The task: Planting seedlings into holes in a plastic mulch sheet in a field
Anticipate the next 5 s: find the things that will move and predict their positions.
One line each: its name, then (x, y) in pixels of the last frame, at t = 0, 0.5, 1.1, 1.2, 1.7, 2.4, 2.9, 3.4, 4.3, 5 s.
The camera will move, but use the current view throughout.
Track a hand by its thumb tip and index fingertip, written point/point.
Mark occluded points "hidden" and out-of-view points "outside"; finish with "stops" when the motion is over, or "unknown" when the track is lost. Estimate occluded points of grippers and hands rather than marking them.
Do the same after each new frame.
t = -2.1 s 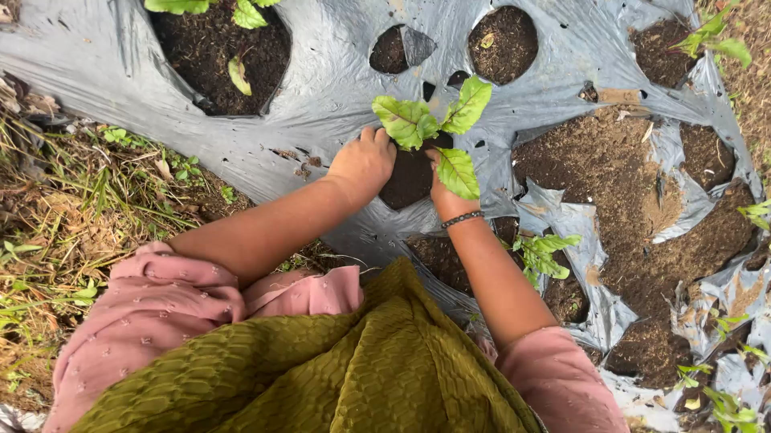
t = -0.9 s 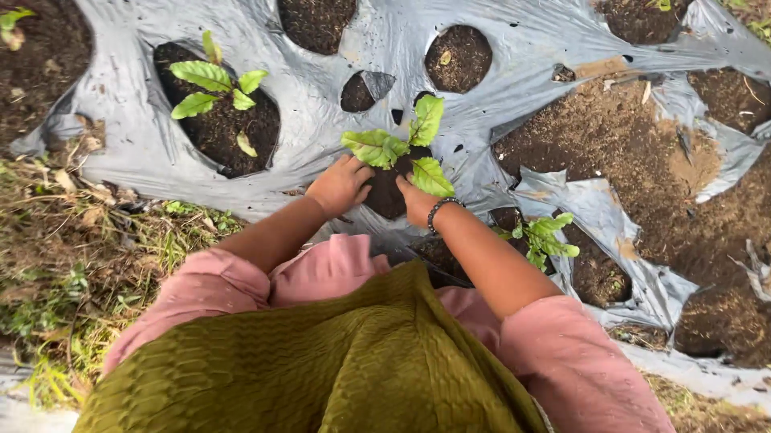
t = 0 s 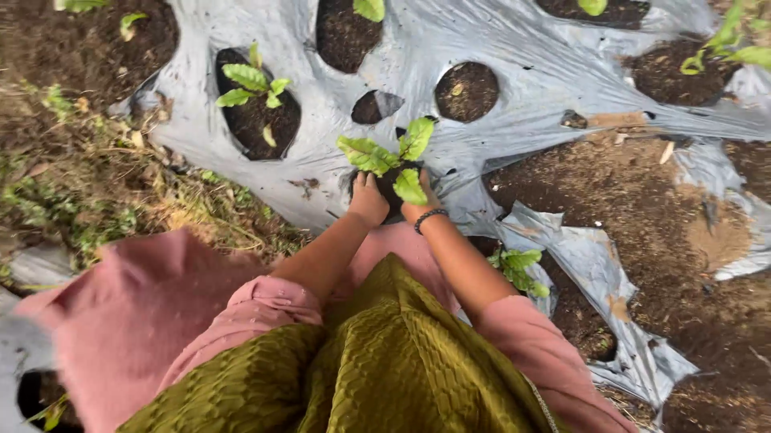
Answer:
right hand: (478, 193)/(471, 170) (463, 209)/(456, 189) (459, 232)/(451, 215) (418, 194)/(411, 179) (414, 180)/(407, 168) (406, 165)/(415, 147) (409, 157)/(415, 148) (408, 158)/(412, 149) (383, 221)/(381, 218) (390, 182)/(397, 180)

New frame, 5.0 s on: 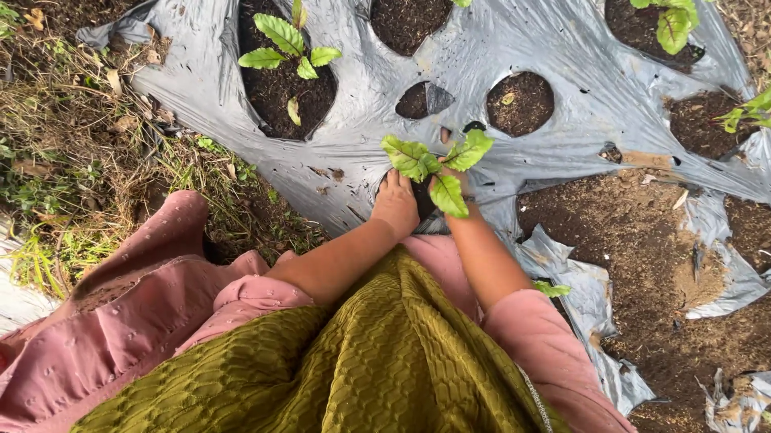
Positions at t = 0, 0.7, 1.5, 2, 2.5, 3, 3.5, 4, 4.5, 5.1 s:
broad-leaved green seedling: (437, 164) (422, 158) (446, 166) stops
small green seedling: (292, 51) (292, 51) (292, 51) (292, 51) (298, 28) (303, 44) (321, 48) (296, 57) (305, 53) (305, 53)
left hand: (409, 206)/(400, 171) (405, 207)/(401, 170) (424, 205)/(416, 200) (277, 83)/(271, 84) (268, 24)/(283, 15) (273, 45)/(278, 29) (257, 33)/outside (273, 20)/outside (264, 73)/(271, 25) (272, 107)/(283, 52)
right hand: (411, 178)/(416, 174) (423, 170)/(434, 172) (414, 204)/(427, 188) (310, 120)/(306, 106) (330, 74)/(336, 52) (335, 70)/(338, 48) (335, 76)/(337, 78) (316, 64)/(305, 38) (328, 81)/(327, 58) (281, 129)/(277, 123)

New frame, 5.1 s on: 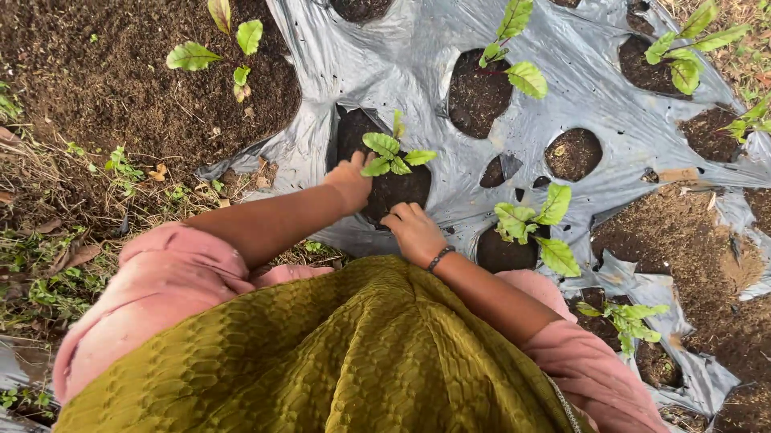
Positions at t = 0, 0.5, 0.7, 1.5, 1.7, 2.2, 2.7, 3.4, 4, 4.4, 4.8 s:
small green seedling: (395, 153) (400, 151) (398, 154) (398, 154) (382, 140) (397, 148) (397, 148) (387, 135) (383, 112) stops
left hand: (365, 205)/(370, 156) (375, 178)/(390, 154) (370, 178)/(365, 140) (373, 151)/(382, 123) (375, 143)/(378, 118) (369, 193)/(354, 172) (368, 197)/(375, 184) (376, 140)/(382, 124) (370, 218)/(375, 191) (348, 174)/(342, 175) (354, 158)/(357, 158)
right hand: (392, 227)/(388, 223) (405, 187)/(405, 174) (412, 213)/(409, 197) (411, 170)/(405, 135) (402, 155)/(398, 129) (417, 194)/(416, 175) (405, 200)/(395, 191) (410, 165)/(402, 134) (401, 223)/(395, 202) (413, 188)/(409, 182) (417, 184)/(411, 173)

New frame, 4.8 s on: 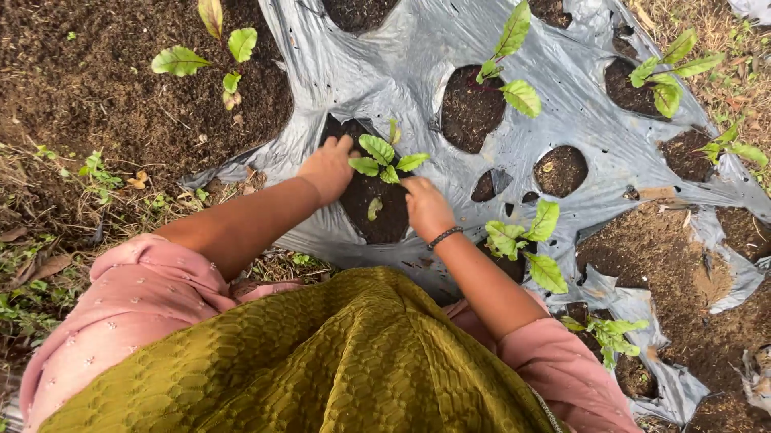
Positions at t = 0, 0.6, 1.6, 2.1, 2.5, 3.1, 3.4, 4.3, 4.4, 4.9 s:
left hand: (344, 168)/(348, 168) (443, 124)/(450, 123) (431, 109)/(441, 78) (431, 105)/(443, 85) (441, 118)/(451, 92) (439, 132)/(453, 99) (434, 105)/(445, 99) (429, 112)/(447, 96) (438, 115)/(455, 83) (343, 210)/(339, 212)
right hand: (408, 196)/(402, 185) (451, 126)/(452, 118) (462, 113)/(470, 95) (462, 102)/(460, 99) (460, 134)/(468, 109) (445, 139)/(452, 112) (471, 112)/(468, 96) (466, 128)/(464, 116) (470, 129)/(463, 111) (390, 233)/(381, 213)

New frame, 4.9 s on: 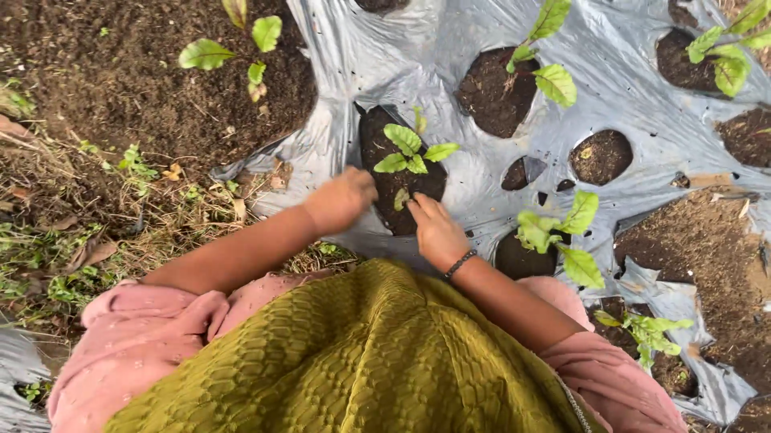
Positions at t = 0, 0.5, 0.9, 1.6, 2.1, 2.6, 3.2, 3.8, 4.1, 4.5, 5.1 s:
broad-leaved green seedling: (559, 235) (559, 235) (559, 235) (559, 235) (559, 235) (559, 235) (498, 210) (526, 219) (506, 214) (488, 199) (558, 234)
small green seedling: (412, 152) (395, 141) (408, 148) stops
left hand: (370, 200)/(366, 202) (374, 163)/(376, 159) (391, 194)/(380, 142) (373, 193)/(376, 188) (385, 196)/(387, 178) (509, 284)/(512, 278) (485, 254)/(482, 223) (497, 259)/(494, 223) (467, 236)/(462, 214) (475, 224)/(465, 209) (542, 305)/(562, 269)
right hand: (419, 223)/(409, 202) (407, 151)/(393, 110) (427, 173)/(430, 157) (428, 191)/(419, 179) (457, 240)/(442, 231) (539, 251)/(541, 242) (487, 203)/(489, 191) (510, 245)/(509, 231) (518, 242)/(531, 220) (475, 212)/(471, 198) (566, 297)/(548, 285)

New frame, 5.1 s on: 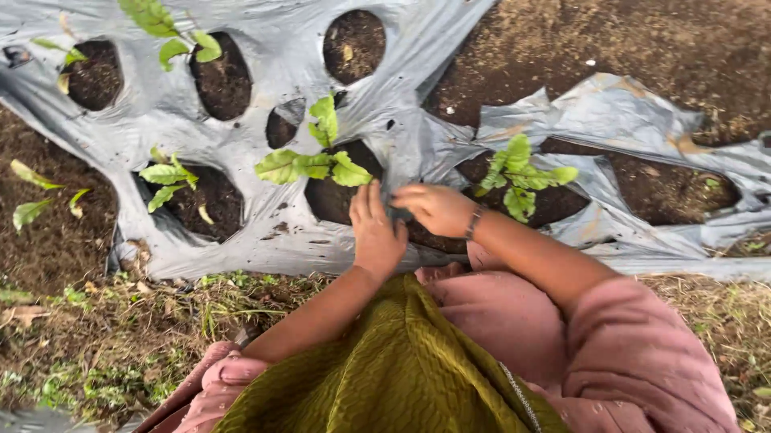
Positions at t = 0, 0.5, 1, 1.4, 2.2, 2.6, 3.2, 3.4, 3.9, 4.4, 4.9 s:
left hand: (401, 226)/(376, 181) (451, 217)/(459, 209) (451, 211)/(459, 172) (475, 216)/(471, 193) (457, 207)/(459, 167) (452, 207)/(453, 168) (461, 203)/(462, 163) (469, 216)/(468, 175) (398, 217)/(404, 215) (320, 207)/(323, 198) (177, 221)/(181, 219)
right hand: (409, 204)/(391, 203) (510, 214)/(519, 193) (495, 172)/(507, 164) (478, 241)/(520, 211) (503, 157)/(509, 131) (510, 141)/(519, 122) (530, 194)/(543, 196) (504, 217)/(530, 192) (496, 192)/(497, 186) (365, 202)/(356, 197) (233, 220)/(229, 220)

